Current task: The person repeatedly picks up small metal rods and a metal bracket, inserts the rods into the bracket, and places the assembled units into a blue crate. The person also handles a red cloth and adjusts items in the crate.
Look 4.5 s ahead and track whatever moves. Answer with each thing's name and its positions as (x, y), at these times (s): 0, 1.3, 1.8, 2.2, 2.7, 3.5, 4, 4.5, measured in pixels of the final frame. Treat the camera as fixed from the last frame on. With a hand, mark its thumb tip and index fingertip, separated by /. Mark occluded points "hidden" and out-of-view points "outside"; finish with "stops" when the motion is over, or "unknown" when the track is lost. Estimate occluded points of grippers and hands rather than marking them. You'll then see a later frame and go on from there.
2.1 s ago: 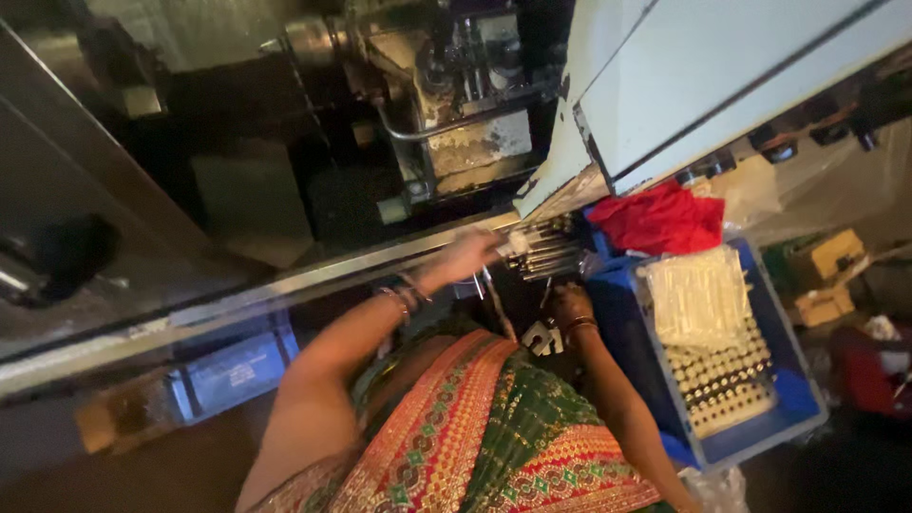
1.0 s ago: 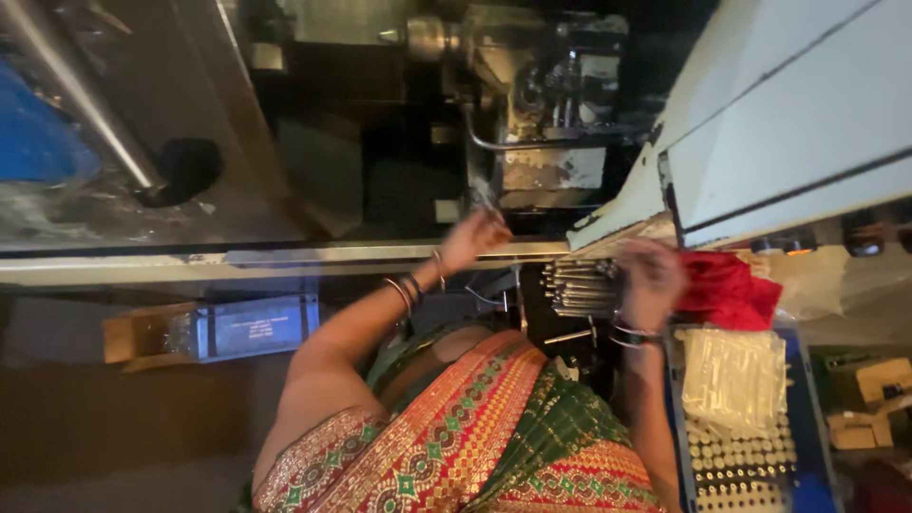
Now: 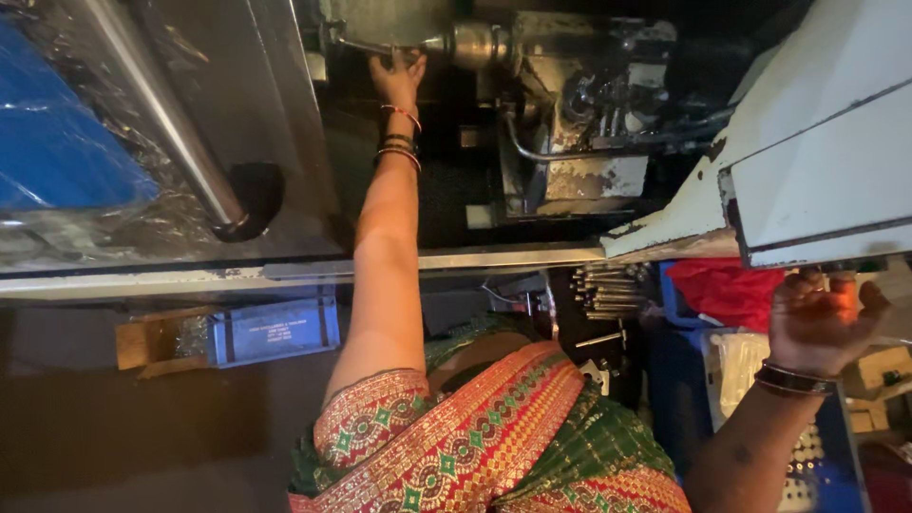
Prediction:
machined steel rod: (598, 339) (598, 339) (598, 339) (598, 339) (598, 339) (598, 339) (584, 324) (608, 246)
steel rod blank: (376, 48) (385, 59) (371, 71) (374, 74) (421, 59) (421, 59) hidden hidden
sliding machine door with blue window: (142, 143) (142, 143) (142, 143) (142, 143) (142, 143) (192, 104) (295, 42) (430, 87)
left hand: (397, 40)/(385, 39) (394, 34)/(398, 31) (391, 50)/(384, 46) (389, 55)/(385, 48) (383, 127)/(375, 86) (287, 99)/(221, 91) (566, 165)/(546, 97) (571, 302)/(595, 268)
right hand: (872, 289)/(843, 283) (827, 281)/(822, 290) (858, 286)/(823, 280) (844, 285)/(818, 280) (819, 282)/(825, 276) (582, 328)/(582, 318) (584, 319)/(584, 321) (575, 326)/(581, 317)

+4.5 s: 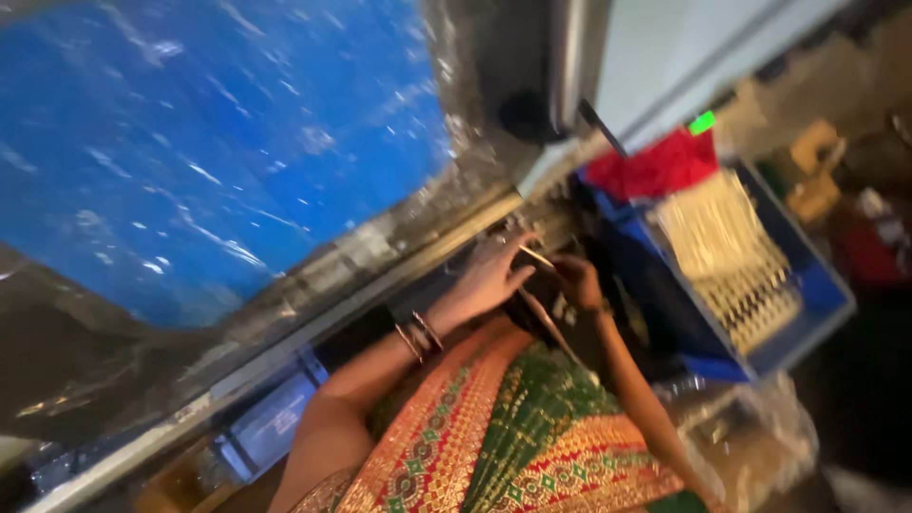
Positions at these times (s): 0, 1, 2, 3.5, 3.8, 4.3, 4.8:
machined steel rod: (537, 258) (583, 212) (561, 214) (574, 208) (546, 228) (577, 218) (523, 251)
small notched metal gauge: (591, 308) (591, 308) (516, 275) (488, 269) (493, 264) (467, 257) (463, 286)
left hand: (531, 271)/(533, 231) (499, 262)/(505, 278) (513, 264)/(513, 255) (475, 250)/(486, 261) (486, 261)/(498, 266) (452, 247)/(466, 262) (458, 264)/(462, 273)
right hand: (545, 271)/(545, 260) (529, 227)/(523, 231) (524, 258)/(530, 248) (530, 262)/(520, 233) (517, 271)/(518, 261) (523, 251)/(539, 261) (507, 286)/(520, 278)

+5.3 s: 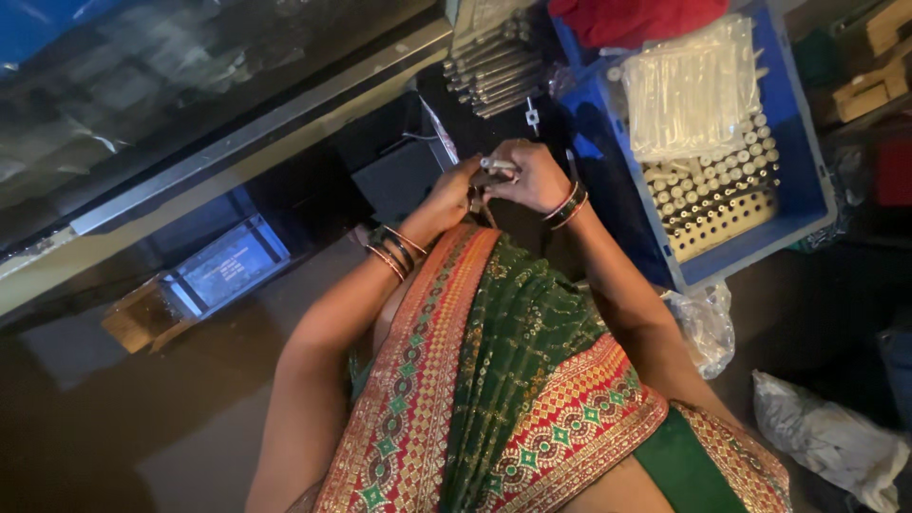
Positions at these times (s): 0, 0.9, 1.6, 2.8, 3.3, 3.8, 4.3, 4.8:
machined steel rod: (499, 167) (494, 151) (497, 167) (547, 151) (513, 119) (501, 142) (513, 148) (521, 156)
notched metal gauge plate: (487, 178) (489, 167) (490, 165) (472, 195) (475, 195) (478, 196) hidden hidden
slotted rectangular metal gauge: hidden hidden hidden hidden (502, 162) (503, 145) (481, 149) (483, 156)
left hand: (479, 153)/(493, 170) (476, 142)/(485, 148) (483, 146)/(494, 159) (485, 158)/(491, 157) (500, 166)/(504, 179) (485, 146)/(499, 160) (461, 136)/(475, 157) (464, 136)/(480, 159)
right hand: (493, 189)/(500, 167) (516, 161)/(506, 149) (503, 175)/(509, 174) (532, 174)/(547, 166) (506, 143)/(508, 137) (485, 179)/(506, 129) (500, 165)/(514, 153) (500, 167)/(516, 166)

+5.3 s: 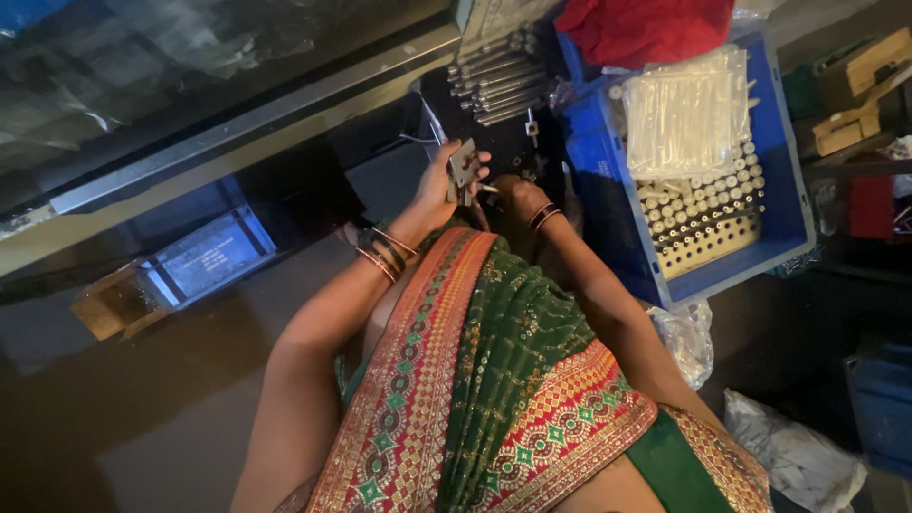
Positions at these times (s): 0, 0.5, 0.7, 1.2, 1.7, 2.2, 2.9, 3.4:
machined steel rod: (490, 188) (524, 154) (528, 141) (535, 137) (573, 136) (514, 156) (497, 166) (553, 136)
slotted rectangular metal gauge: (463, 165) (459, 192) hidden hidden hidden hidden hidden hidden
H-shaped metal gauge: (504, 183) (500, 169) (499, 164) (502, 155) (492, 150) (511, 161) (491, 167) (488, 178)
left hand: (455, 141)/(474, 152) (471, 152)/(464, 165) (485, 159)/(479, 179) (491, 166)/(485, 171) (483, 156)/(482, 167) (494, 166)/(502, 177) (482, 150)/(483, 171) (481, 158)/(482, 180)
right hand: (503, 193)/(494, 189) (504, 180)/(513, 167) (502, 168)/(516, 150) (506, 161)/(514, 130) (579, 131)/(582, 111) (485, 182)/(517, 144) (500, 182)/(496, 169) (532, 151)/(535, 144)

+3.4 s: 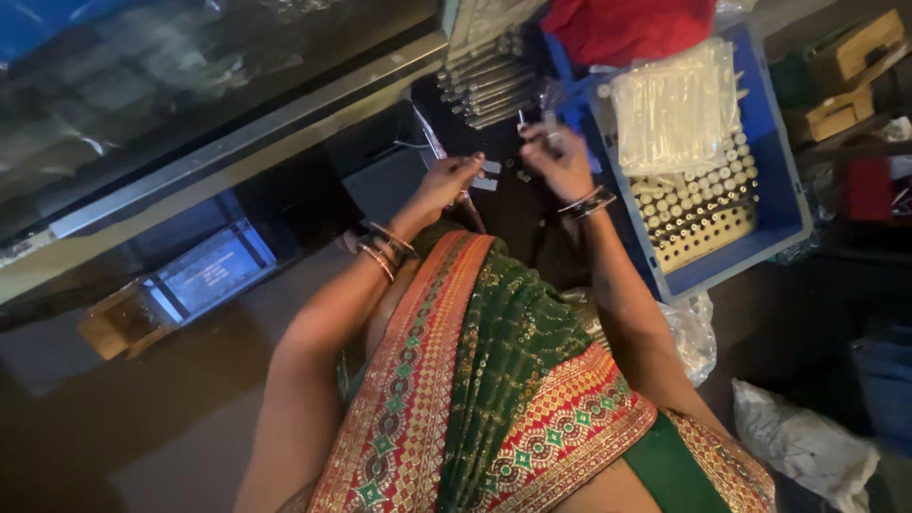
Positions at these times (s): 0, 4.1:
H-shaped metal gauge: (486, 175) (512, 183)
left hand: (478, 156)/(480, 178) (582, 229)/(618, 213)
right hand: (529, 147)/(532, 139) (704, 206)/(722, 204)

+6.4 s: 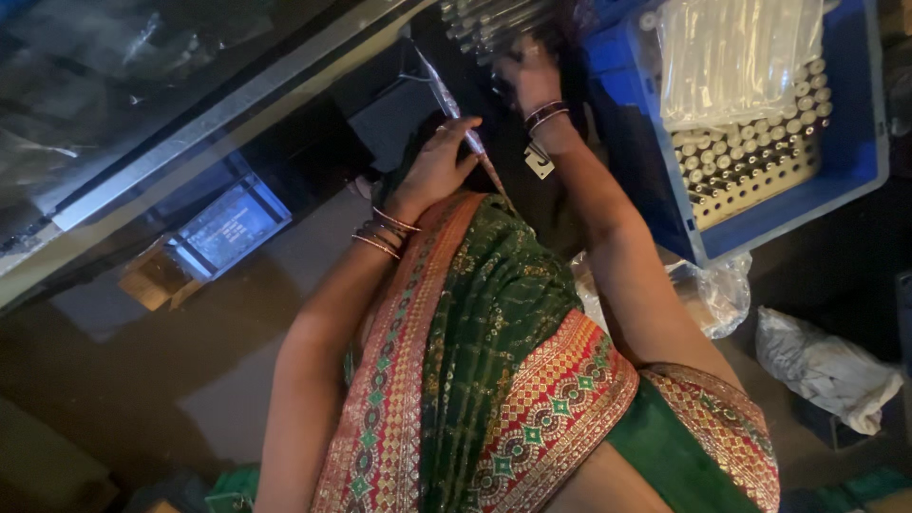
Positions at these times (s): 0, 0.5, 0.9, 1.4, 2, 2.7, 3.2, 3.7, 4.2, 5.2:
steel rod: hidden (498, 146) (488, 150) (483, 160) (480, 146) hidden hidden (504, 103) (512, 111) (530, 133)
left hand: (475, 157)/(474, 121) (480, 138)/(457, 140) (486, 146)/(461, 143) (484, 164)/(461, 155) (490, 159)/(466, 143) (436, 120)/(431, 146) (438, 135)/(443, 143) (450, 131)/(448, 133) (519, 127)/(514, 112) (591, 189)/(640, 143)
right hand: (506, 61)/(511, 44) (516, 159)/(511, 144) (497, 168)/(490, 149) (493, 166)/(494, 157) (496, 150)/(493, 135) (505, 92)/(516, 90) (476, 93)/(478, 92) (513, 105)/(512, 99) (628, 150)/(628, 143) (659, 183)/(679, 175)

